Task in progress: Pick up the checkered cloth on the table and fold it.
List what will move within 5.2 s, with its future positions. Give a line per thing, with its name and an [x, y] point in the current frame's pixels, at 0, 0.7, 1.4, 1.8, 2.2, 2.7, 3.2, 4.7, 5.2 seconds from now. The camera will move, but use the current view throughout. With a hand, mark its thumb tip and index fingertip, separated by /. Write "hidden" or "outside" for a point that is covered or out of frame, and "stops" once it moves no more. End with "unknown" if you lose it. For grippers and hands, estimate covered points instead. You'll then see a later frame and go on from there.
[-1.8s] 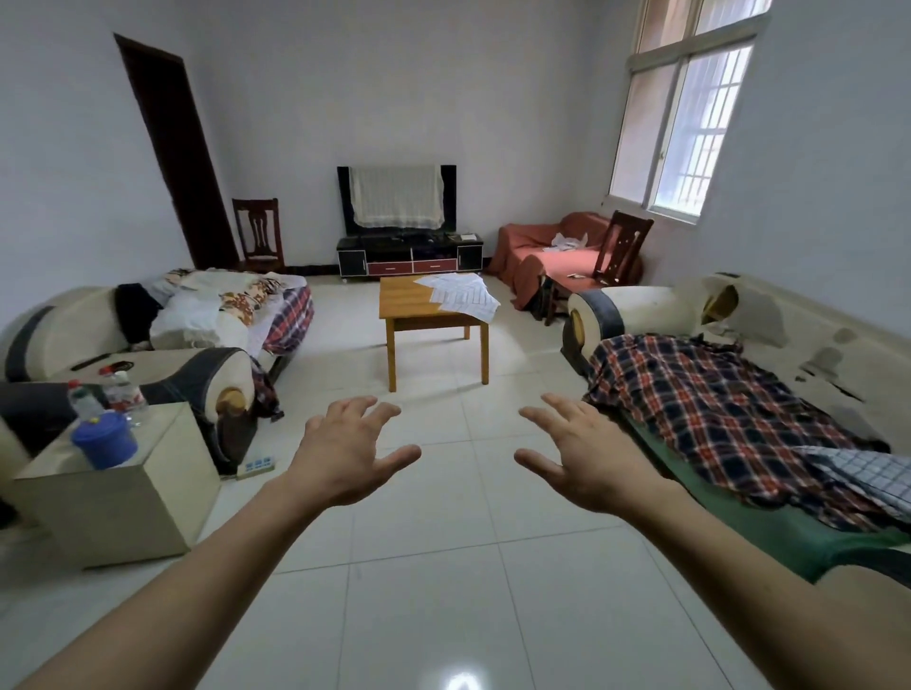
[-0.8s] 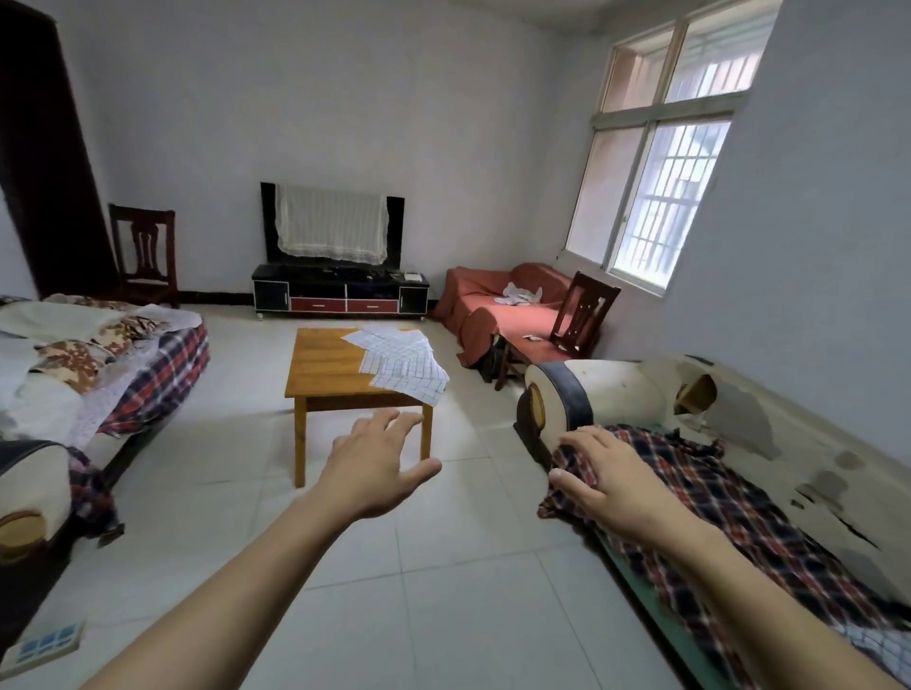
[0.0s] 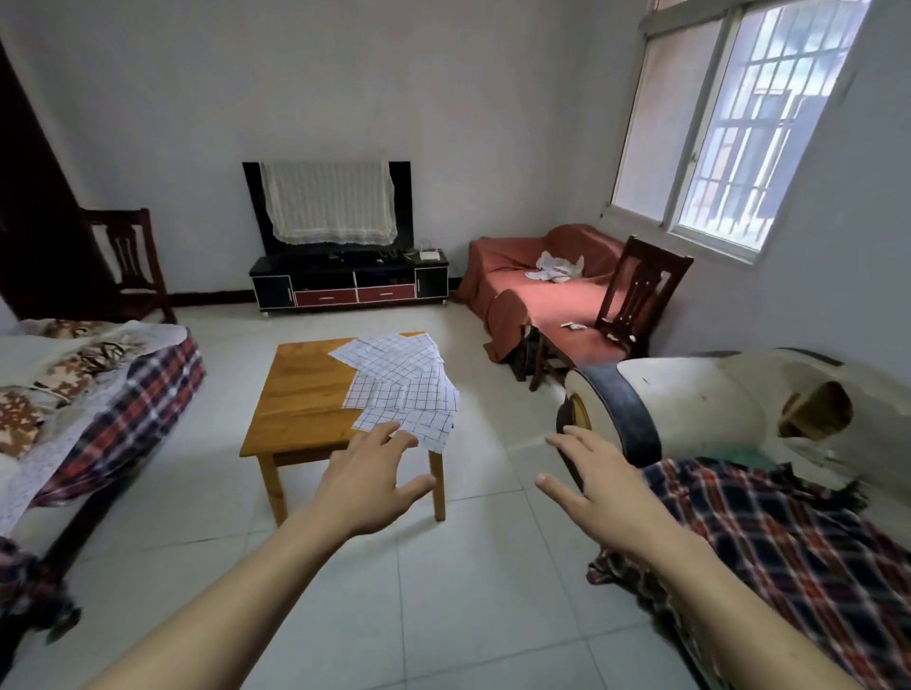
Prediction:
white checkered cloth: [387, 357] [387, 357] [387, 357] [387, 357] [387, 357] [387, 357] [387, 357] [391, 347] [402, 328]
left hand: [437, 471]/[418, 433] [498, 315]/[489, 306] [509, 280]/[498, 278] [477, 280]/[465, 280] [437, 269]/[424, 270] [423, 303]/[413, 308] [426, 348]/[414, 350] [405, 350]/[406, 349] [406, 325]/[406, 321]
right hand: [536, 474]/[547, 432] [550, 317]/[558, 303] [549, 274]/[548, 268] [510, 267]/[507, 263] [470, 257]/[464, 254] [439, 280]/[429, 280] [438, 331]/[428, 331] [431, 338]/[425, 337] [434, 308]/[434, 306]

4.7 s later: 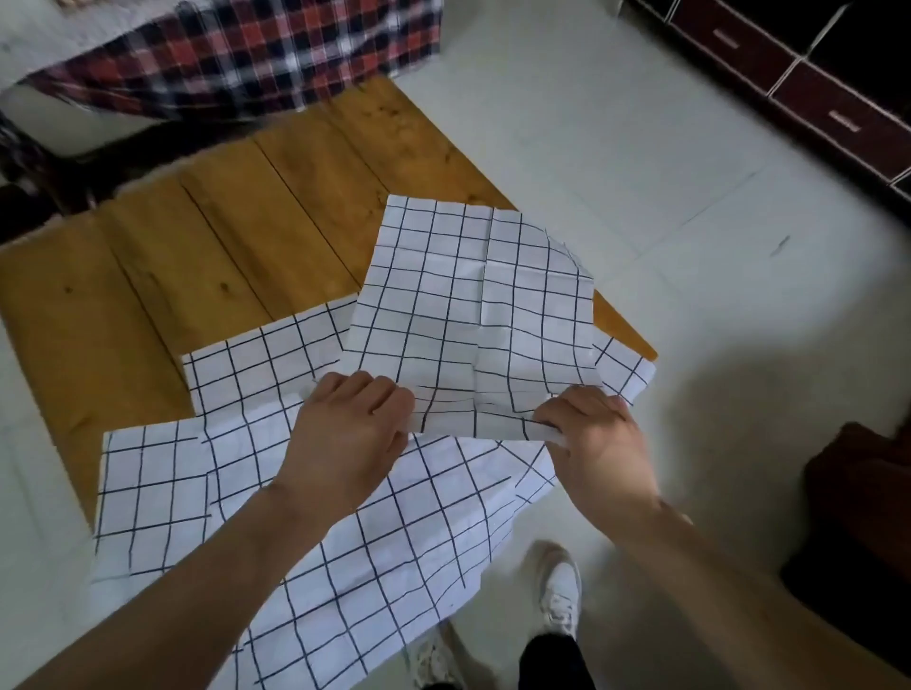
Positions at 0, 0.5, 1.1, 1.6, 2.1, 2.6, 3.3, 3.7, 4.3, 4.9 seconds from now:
white checkered cloth: [474, 324] [485, 338] [539, 272] hidden [419, 10] [395, 262] [492, 363] [477, 353] [471, 360] [466, 355]
left hand: [389, 420]/[393, 419] [333, 419]/[326, 423] unknown
right hand: [569, 445]/[545, 429] [672, 430]/[669, 436] outside unknown

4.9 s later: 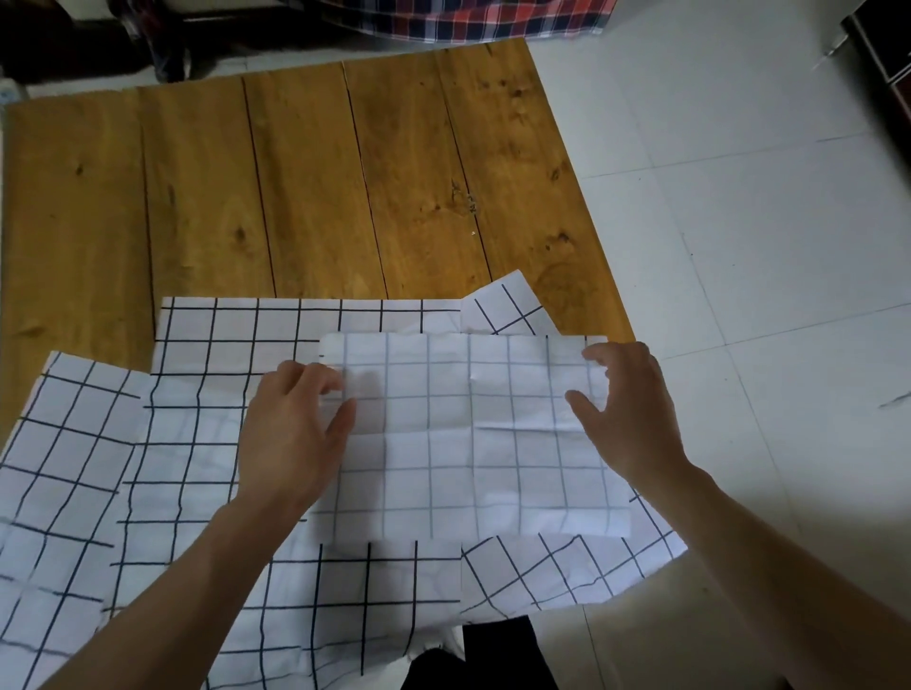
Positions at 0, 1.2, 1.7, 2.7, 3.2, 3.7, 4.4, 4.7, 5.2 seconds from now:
white checkered cloth: [471, 431] [471, 429] [471, 429] [452, 438] [450, 438] [450, 438] [450, 438] [450, 438] [450, 411]
left hand: [348, 403]/[338, 387] [357, 557]/[383, 503] [395, 524]/[402, 496] [375, 540]/[367, 533] [432, 486]/[425, 426] [382, 496]/[357, 427] [376, 580]/[383, 506] [350, 572]/[382, 497] [336, 505]/[340, 487]
right hand: [567, 389]/[585, 357] [535, 550]/[536, 505] [520, 553]/[526, 502] [572, 522]/[561, 508] [440, 489]/[441, 428] [499, 494]/[516, 421] [538, 512]/[525, 461] [493, 514]/[498, 450] [500, 473]/[497, 408]

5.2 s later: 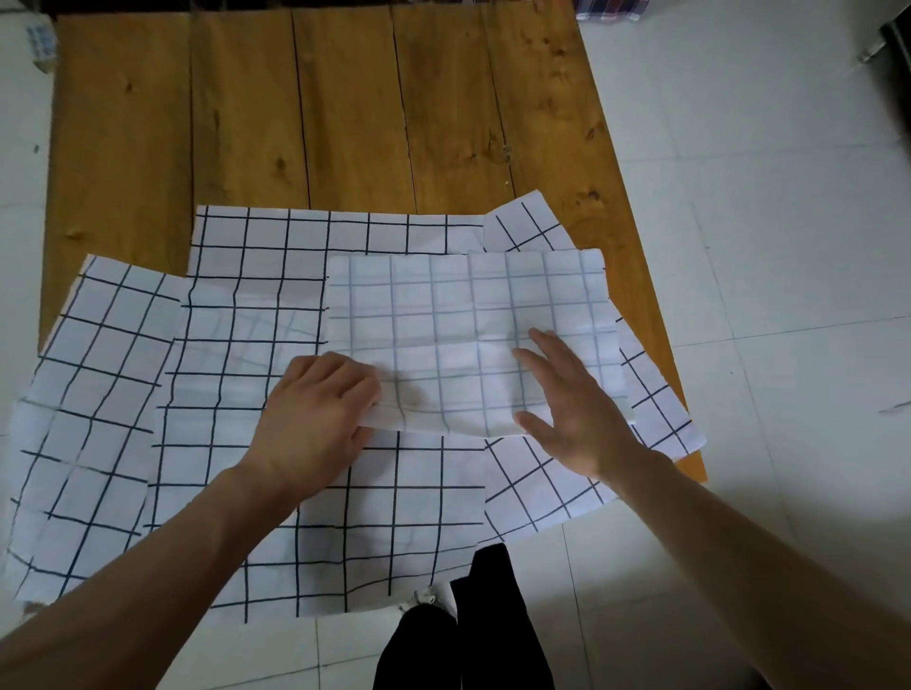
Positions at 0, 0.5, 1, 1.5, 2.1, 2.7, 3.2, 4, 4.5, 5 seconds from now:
white checkered cloth: [475, 341] [486, 328] [505, 324] [417, 319] [422, 342] [417, 339] [423, 294] [421, 291] stops
left hand: [361, 416]/[365, 403] [414, 405]/[407, 397] [350, 367]/[373, 351] [307, 414]/[307, 410] [338, 454]/[333, 441] [338, 365]/[342, 339] [340, 332]/[334, 345] [339, 329]/[324, 323] [339, 330]/[332, 333] [341, 334]/[354, 314]
right hand: [516, 408]/[519, 347] [473, 402]/[455, 382] [532, 409]/[517, 399] [500, 397]/[493, 362] [525, 387]/[488, 355] [521, 373]/[495, 341] [509, 329]/[520, 345] [511, 324]/[523, 318] [512, 312]/[521, 310] [476, 321]/[465, 300]

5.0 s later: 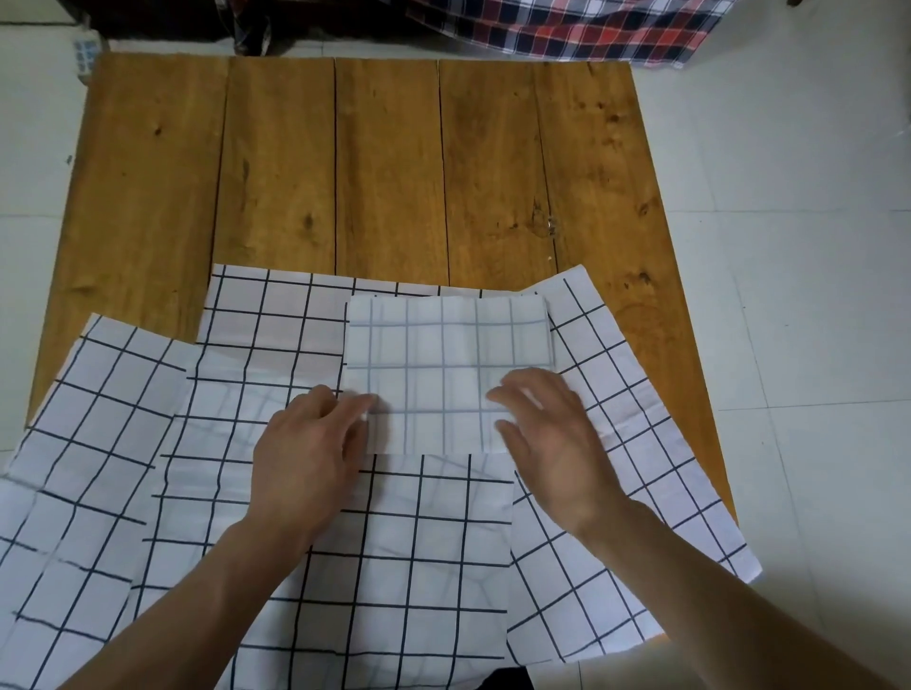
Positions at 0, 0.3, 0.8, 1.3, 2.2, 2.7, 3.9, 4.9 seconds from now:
white checkered cloth: [448, 373] [448, 373] [448, 373] [448, 373] [448, 373] [436, 378] [450, 454] [448, 421]
left hand: [355, 424]/[373, 402] [382, 445]/[374, 404] [466, 436]/[472, 374] [424, 446]/[435, 372] [371, 476]/[399, 391] [363, 436]/[367, 432] [395, 552]/[390, 537] [379, 460]/[367, 466]
right hand: [507, 420]/[496, 395] [457, 438]/[461, 363] [481, 442]/[490, 339] [521, 446]/[514, 311] [493, 438]/[497, 356] [454, 478]/[459, 389] [540, 475]/[507, 458] [528, 455]/[531, 457]

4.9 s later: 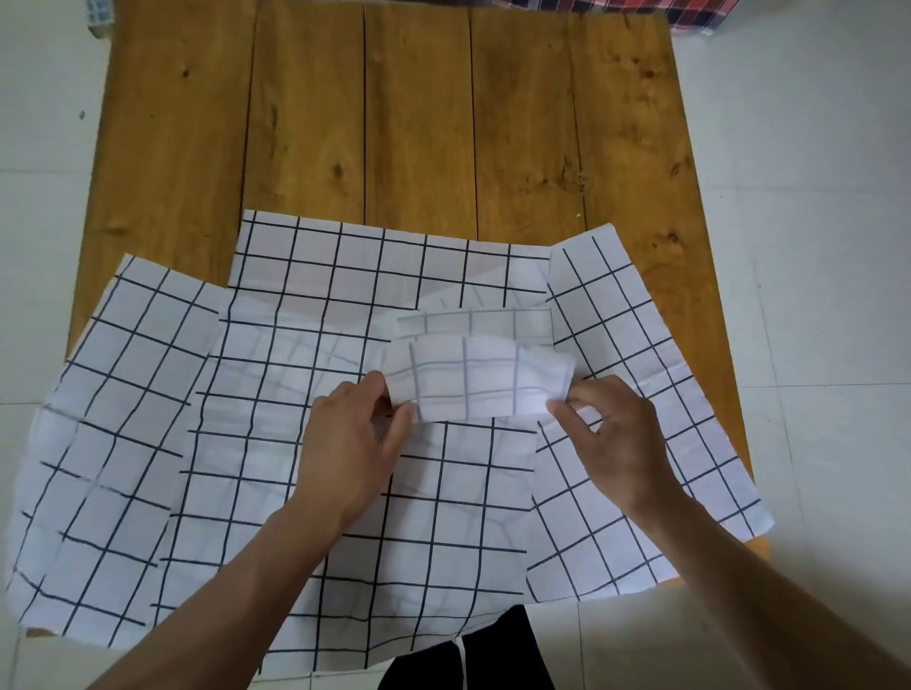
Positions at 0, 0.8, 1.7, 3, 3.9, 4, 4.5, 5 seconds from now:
white checkered cloth: [475, 370] [477, 361] [475, 361] [475, 361] [503, 339] [502, 344] [769, 135] hidden
left hand: [410, 402]/[398, 409] [426, 393]/[402, 368] [428, 400]/[448, 361] [445, 416]/[449, 376] [442, 356]/[455, 349] [441, 341]/[451, 336] unknown
right hand: [554, 404]/[556, 405] [553, 384]/[564, 352] [495, 398]/[507, 317] [565, 347]/[555, 321] [551, 371]/[543, 353] [560, 344]/[551, 339] unknown

